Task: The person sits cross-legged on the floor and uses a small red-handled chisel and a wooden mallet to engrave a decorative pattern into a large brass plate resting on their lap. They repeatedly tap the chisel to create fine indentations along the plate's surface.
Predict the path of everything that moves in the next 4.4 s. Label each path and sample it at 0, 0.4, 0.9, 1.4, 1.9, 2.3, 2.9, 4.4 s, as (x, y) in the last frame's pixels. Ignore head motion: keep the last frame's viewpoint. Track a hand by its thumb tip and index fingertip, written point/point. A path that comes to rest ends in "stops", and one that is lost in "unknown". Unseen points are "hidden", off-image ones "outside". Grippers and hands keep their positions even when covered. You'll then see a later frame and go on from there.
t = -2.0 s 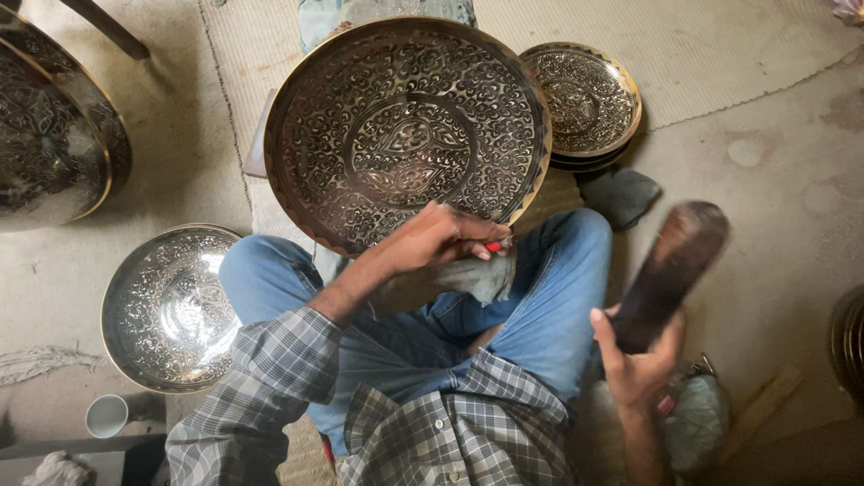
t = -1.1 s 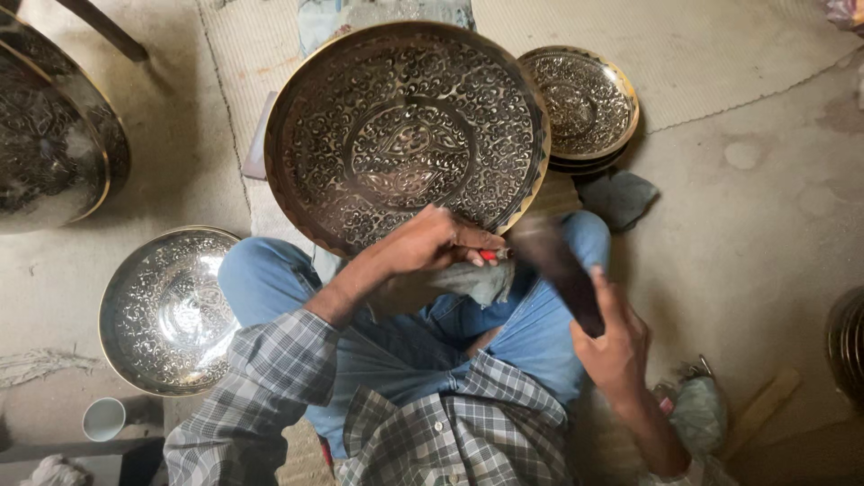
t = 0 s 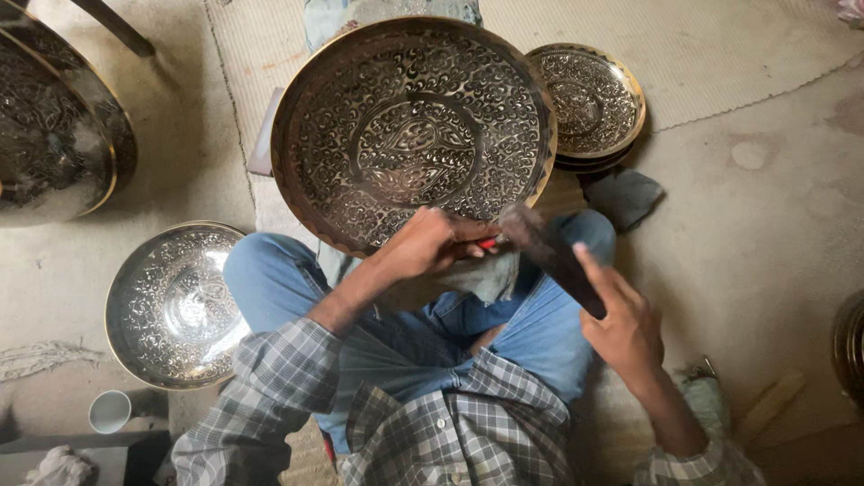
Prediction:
small red-handled chisel: (487, 243) (481, 237) (476, 231) (448, 220) (362, 198) (363, 152) (391, 145) (472, 266)
dark wooden mallet: (555, 262) (547, 253) (554, 229) (565, 222) (588, 109) (571, 137) (560, 164) (548, 285)
left hand: (476, 252)/(499, 226) (472, 247)/(487, 219) (464, 244)/(478, 213) (445, 232)/(449, 206) (371, 204)/(362, 189) (346, 163)/(354, 144) (377, 164)/(399, 154) (448, 262)/(488, 256)
right hand: (582, 303)/(593, 241) (582, 292)/(582, 227) (586, 279)/(590, 209) (566, 263)/(583, 212) (550, 176)/(596, 134) (536, 201)/(571, 167) (522, 220)/(559, 188) (547, 324)/(563, 289)

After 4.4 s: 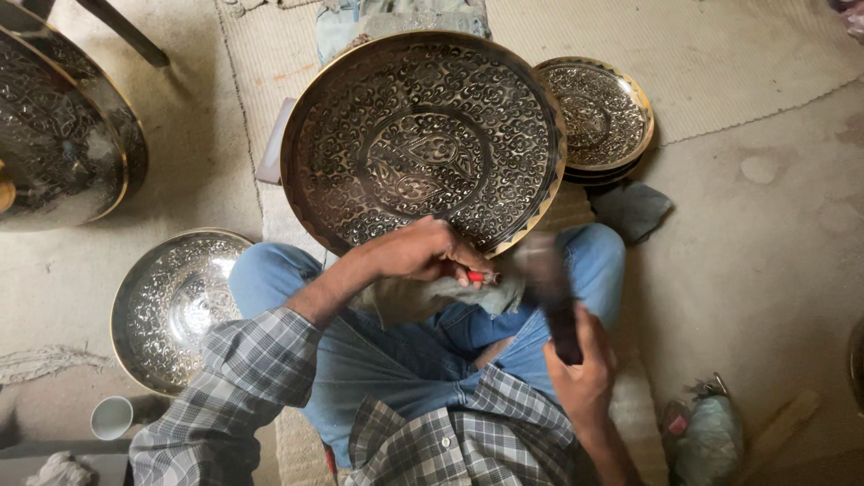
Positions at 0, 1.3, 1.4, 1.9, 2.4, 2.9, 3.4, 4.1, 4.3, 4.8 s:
small red-handled chisel: (478, 277) (472, 263) (473, 263) (467, 253) (463, 251) (492, 256) (491, 264) (491, 273) (489, 270) (486, 262)
dark wooden mallet: (555, 297) (570, 272) (544, 293) (534, 264) (554, 254) (601, 277) (665, 315) (585, 293) (582, 294) (578, 279)
left hand: (454, 273)/(494, 268) (441, 268)/(488, 251) (440, 269)/(487, 249) (454, 263)/(475, 236) (447, 265)/(471, 236) (478, 265)/(505, 239) (471, 266)/(506, 252) (456, 270)/(504, 262) (452, 270)/(504, 261) (454, 265)/(497, 247)
right hand: (553, 337)/(570, 302) (548, 334)/(571, 274) (550, 332)/(567, 275) (549, 313)/(568, 252) (546, 311)/(561, 251) (558, 321)/(603, 280) (593, 330)/(663, 314) (571, 332)/(591, 293) (569, 334)/(588, 289) (570, 330)/(595, 275)

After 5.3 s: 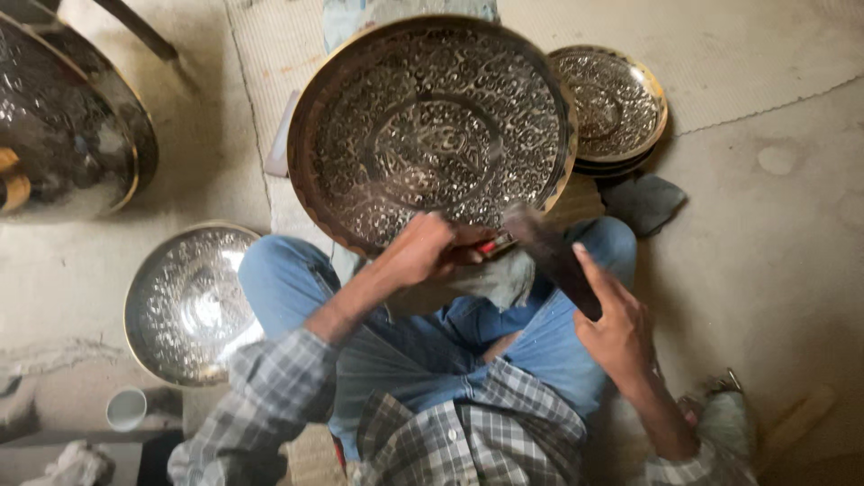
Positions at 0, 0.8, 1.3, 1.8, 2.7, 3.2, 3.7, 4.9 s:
small red-handled chisel: (487, 247) (484, 239) hidden hidden (517, 235) (513, 246) (509, 253) (505, 245)
dark wooden mallet: (555, 262) (589, 233) (631, 273) (640, 274) (661, 278) (692, 295) (580, 282) (595, 263)
left hand: (475, 255)/(496, 229) (468, 252)/(484, 224) (415, 476)/(434, 463) unknown
right hand: (577, 305)/(595, 242) (576, 293)/(590, 226) (581, 302)/(608, 285) (585, 303)/(617, 290) (599, 312)/(637, 294) (616, 322)/(683, 299) (601, 323)/(623, 281) (597, 311)/(618, 255)

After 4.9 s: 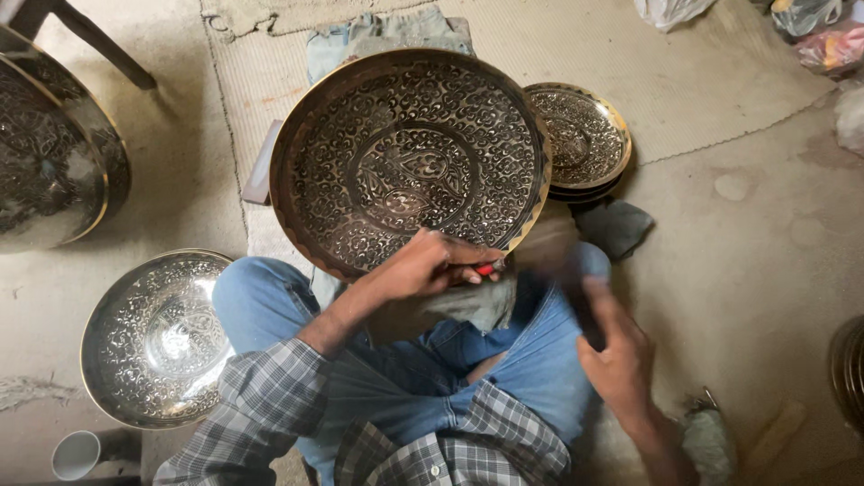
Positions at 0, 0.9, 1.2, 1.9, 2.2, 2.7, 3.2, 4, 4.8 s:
small red-handled chisel: (486, 270) (475, 256) (470, 254) (381, 234) (376, 234) (361, 205) (368, 178) (464, 292) (460, 298)
dark wooden mallet: (574, 286) (538, 261) (559, 245) (581, 283) (614, 175) (548, 172) (531, 200) (607, 308) (516, 326)
left hand: (466, 275)/(501, 250) (455, 271)/(478, 234) (465, 267)/(476, 233) (388, 249)/(371, 221) (375, 244)/(374, 228) (349, 216)/(353, 203) (348, 186)/(366, 174) (441, 295)/(483, 281) (438, 300)/(474, 292)
right hand: (578, 334)/(595, 278) (574, 299)/(584, 239) (573, 294)/(575, 228) (547, 320)/(572, 307) (547, 241)/(578, 224) (526, 232)/(560, 213) (504, 257)/(533, 237) (553, 346)/(592, 329) (532, 363)/(550, 323)

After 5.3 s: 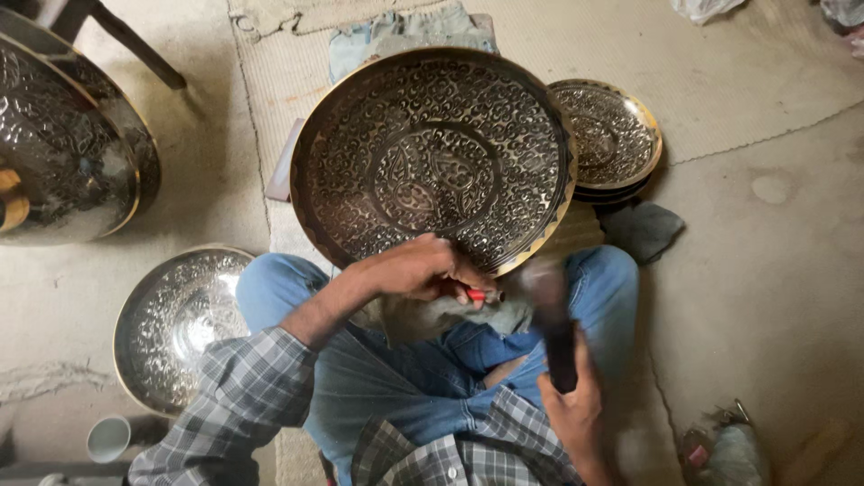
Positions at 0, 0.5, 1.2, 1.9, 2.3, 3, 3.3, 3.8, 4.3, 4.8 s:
small red-handled chisel: (478, 296) (476, 289) (469, 275) (466, 271) (496, 286) (489, 296) (487, 292) (487, 283) (482, 273) (476, 267)
dark wooden mallet: (555, 328) (570, 317) (533, 303) (531, 300) (597, 317) (560, 327) (565, 325) (594, 306) (537, 284) (540, 261)
left hand: (455, 295)/(496, 285) (450, 293)/(495, 281) (441, 281)/(476, 259) (451, 281)/(475, 257) (477, 291)/(511, 273) (469, 289)/(510, 286) (463, 291)/(505, 283) (455, 286)/(504, 269) (467, 284)/(493, 257) (454, 281)/(483, 253)
right hand: (548, 368)/(573, 325) (544, 368)/(580, 319) (548, 354)/(573, 293) (540, 351)/(560, 291) (561, 354)/(610, 316) (570, 365)/(597, 330) (564, 364)/(584, 322) (565, 357)/(595, 306) (558, 332)/(583, 268) (553, 314)/(566, 251)

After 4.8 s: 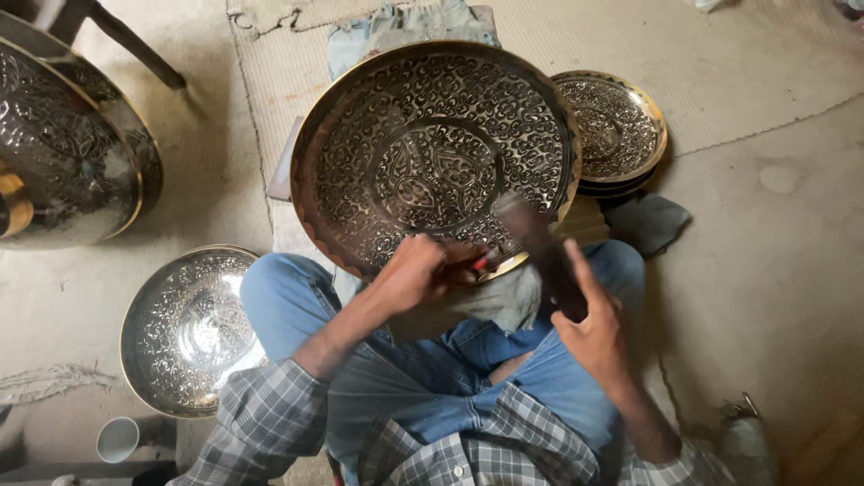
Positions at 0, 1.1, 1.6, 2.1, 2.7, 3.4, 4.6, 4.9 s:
small red-handled chisel: (479, 263) (510, 273) (506, 283) (506, 280) (502, 273) (493, 263) (495, 227) (492, 218)
dark wooden mallet: (544, 257) (652, 310) (577, 305) (608, 293) (593, 279) (577, 243) (633, 255) (641, 208)
left hand: (458, 277)/(486, 249) (492, 275)/(527, 254) (483, 285)/(521, 274) (474, 281)/(526, 268) (474, 277)/(519, 257) (484, 273)/(498, 242) (498, 236)/(483, 201) (500, 230)/(482, 193)
right hand: (558, 309)/(571, 246) (593, 347)/(648, 327) (590, 349)/(608, 315) (590, 348)/(618, 301) (589, 337)/(611, 279) (578, 310)/(589, 242) (593, 317)/(620, 304) (617, 287)/(657, 239)

